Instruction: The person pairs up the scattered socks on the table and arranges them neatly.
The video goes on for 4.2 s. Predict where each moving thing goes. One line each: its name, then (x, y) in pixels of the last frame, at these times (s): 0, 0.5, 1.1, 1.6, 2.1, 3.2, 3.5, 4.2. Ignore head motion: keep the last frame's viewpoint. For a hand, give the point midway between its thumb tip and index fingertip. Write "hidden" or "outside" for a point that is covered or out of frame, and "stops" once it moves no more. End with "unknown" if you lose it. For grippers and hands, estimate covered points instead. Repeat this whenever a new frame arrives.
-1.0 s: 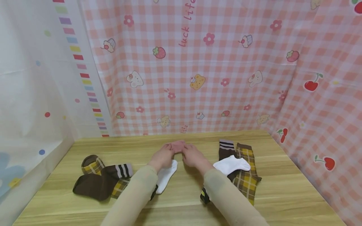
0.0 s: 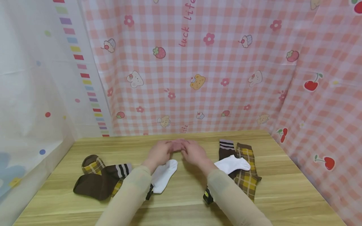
white ankle sock: (163, 176) (163, 176) (163, 176) (163, 176) (163, 176) (162, 177) (163, 178) (168, 169)
left hand: (172, 146) (169, 145) (162, 151) (158, 156) (156, 164) (152, 181) (151, 178) (155, 162)
right hand: (180, 144) (179, 145) (177, 149) (171, 152) (172, 156) (170, 161) (173, 162) (182, 158)

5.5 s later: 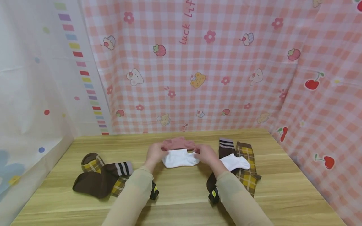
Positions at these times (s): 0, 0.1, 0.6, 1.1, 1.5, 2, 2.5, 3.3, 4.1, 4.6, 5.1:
left hand: (167, 150) (167, 150) (166, 152) (165, 151) (166, 149) (172, 146) (186, 147) (199, 153) (209, 158) (212, 158) (212, 159)
right hand: (193, 152) (193, 152) (193, 154) (193, 153) (196, 150) (199, 149) (205, 149) (215, 149) (228, 148) (235, 148) (238, 154)

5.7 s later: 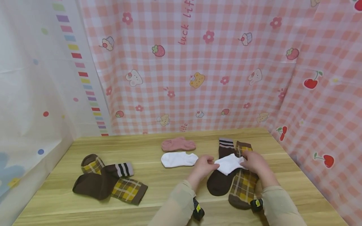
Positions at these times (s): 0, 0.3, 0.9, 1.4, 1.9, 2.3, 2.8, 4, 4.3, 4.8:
white ankle sock: (230, 164) (229, 164) (229, 162) (226, 159) (221, 155) (215, 152) (208, 149) (191, 146) (187, 148) (183, 153)
left hand: (214, 160) (215, 161) (214, 160) (209, 158) (203, 152) (197, 147) (191, 144) (174, 140) (171, 143) (167, 147)
right hand: (238, 157) (238, 158) (239, 156) (236, 151) (233, 149) (228, 146) (222, 144) (205, 141) (202, 144) (197, 148)

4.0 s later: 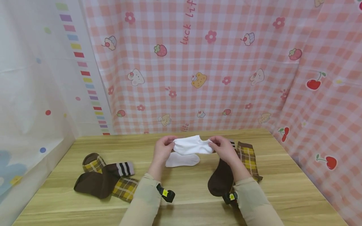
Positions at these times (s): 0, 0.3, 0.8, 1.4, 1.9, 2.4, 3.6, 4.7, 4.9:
white ankle sock: (192, 146) (188, 148) (184, 152) (181, 157) stops
left hand: (176, 139) (172, 143) (168, 146) (164, 152) (164, 154) (163, 149) (176, 169) (169, 168) (170, 168)
right hand: (206, 141) (203, 144) (199, 148) (195, 151) (194, 152) (195, 150) (186, 163) (189, 167) (189, 166)

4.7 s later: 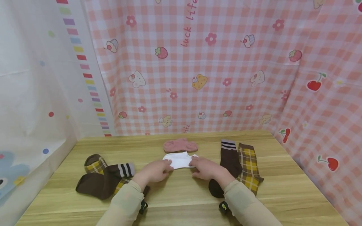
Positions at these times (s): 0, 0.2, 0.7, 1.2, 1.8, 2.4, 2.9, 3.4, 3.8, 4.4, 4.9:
left hand: (170, 169) (171, 169) (174, 169) (179, 168) (184, 170) (193, 172) (203, 176) (208, 178) (209, 180) (211, 185) (212, 185)
right hand: (190, 168) (190, 167) (192, 164) (198, 159) (202, 156) (210, 151) (216, 145) (220, 141) (222, 140) (224, 142) (226, 143)

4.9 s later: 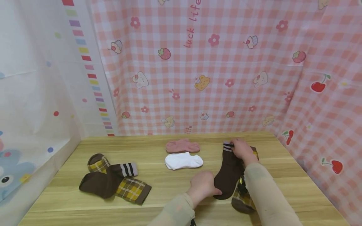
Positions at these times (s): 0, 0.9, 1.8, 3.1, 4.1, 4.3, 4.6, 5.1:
brown sock with striped cuff: (230, 171) (230, 173) (218, 165) (199, 170) (190, 182) stops
left hand: (214, 186) (209, 186) (191, 163) (166, 161) (156, 168) stops
right hand: (228, 144) (230, 148) (234, 140) (228, 152) (218, 163) stops

